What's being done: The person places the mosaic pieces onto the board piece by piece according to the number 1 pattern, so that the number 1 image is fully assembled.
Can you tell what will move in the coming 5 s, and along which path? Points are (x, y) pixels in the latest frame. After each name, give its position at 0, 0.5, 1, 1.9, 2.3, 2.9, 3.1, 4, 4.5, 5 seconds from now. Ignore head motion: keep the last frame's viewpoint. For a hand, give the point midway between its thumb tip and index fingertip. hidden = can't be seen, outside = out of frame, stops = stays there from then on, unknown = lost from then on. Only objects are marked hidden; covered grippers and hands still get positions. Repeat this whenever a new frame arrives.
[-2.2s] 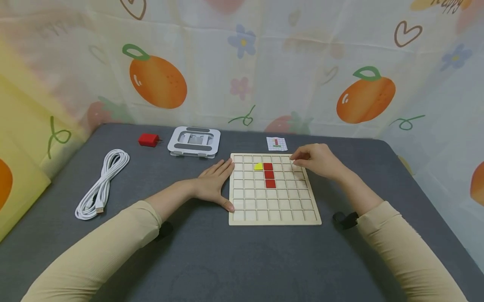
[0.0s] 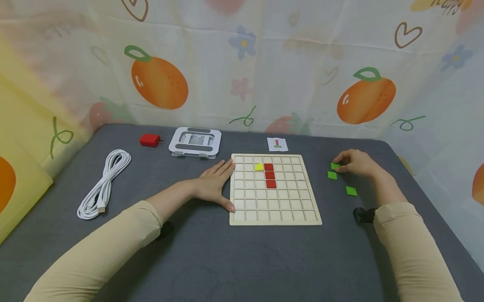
green square mosaic tile: (335, 167) (337, 166) (340, 165) (321, 151) (305, 153) (281, 162) (273, 166) (257, 185) (261, 191) (261, 193)
right hand: (328, 167) (330, 167) (333, 164) (314, 149) (298, 152) (276, 160) (268, 163) (250, 183) (255, 190) (255, 192)

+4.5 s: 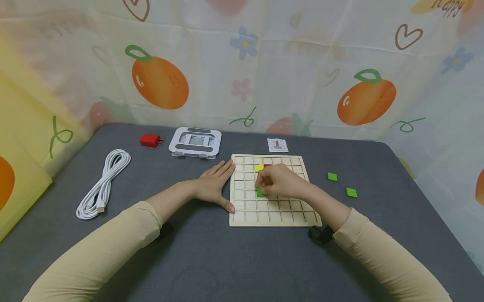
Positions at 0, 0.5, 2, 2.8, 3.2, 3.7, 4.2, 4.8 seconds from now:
right hand: (255, 191) (255, 192) (296, 168) (322, 167) (326, 169) (324, 177) (324, 177) (328, 176)

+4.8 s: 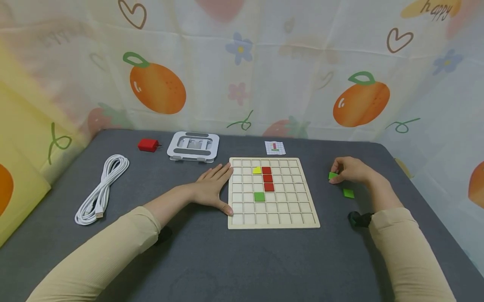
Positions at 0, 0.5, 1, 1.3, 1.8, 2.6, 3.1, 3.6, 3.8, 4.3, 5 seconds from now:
green square mosaic tile: (333, 176) (332, 170) (306, 162) (296, 166) (282, 176) (270, 191) (270, 195) stops
right hand: (325, 177) (325, 168) (300, 161) (290, 165) (276, 176) (264, 191) (264, 195) (264, 196) (264, 196) (265, 190) (273, 188)

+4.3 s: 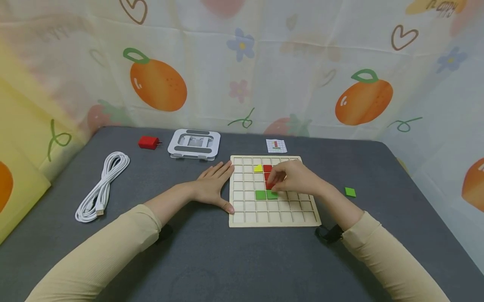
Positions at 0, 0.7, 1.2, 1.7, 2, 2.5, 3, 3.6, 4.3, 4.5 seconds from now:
right hand: (267, 188) (275, 187) (270, 194) (279, 185) (298, 176) (325, 173) (340, 178) (340, 187) (343, 192) (343, 192)

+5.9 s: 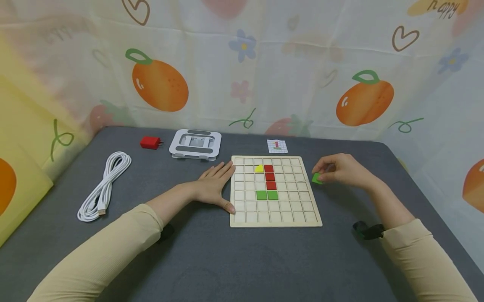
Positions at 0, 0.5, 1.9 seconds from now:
green square mosaic tile: (317, 179) (298, 183) hidden
right hand: (309, 178) (291, 181) unknown

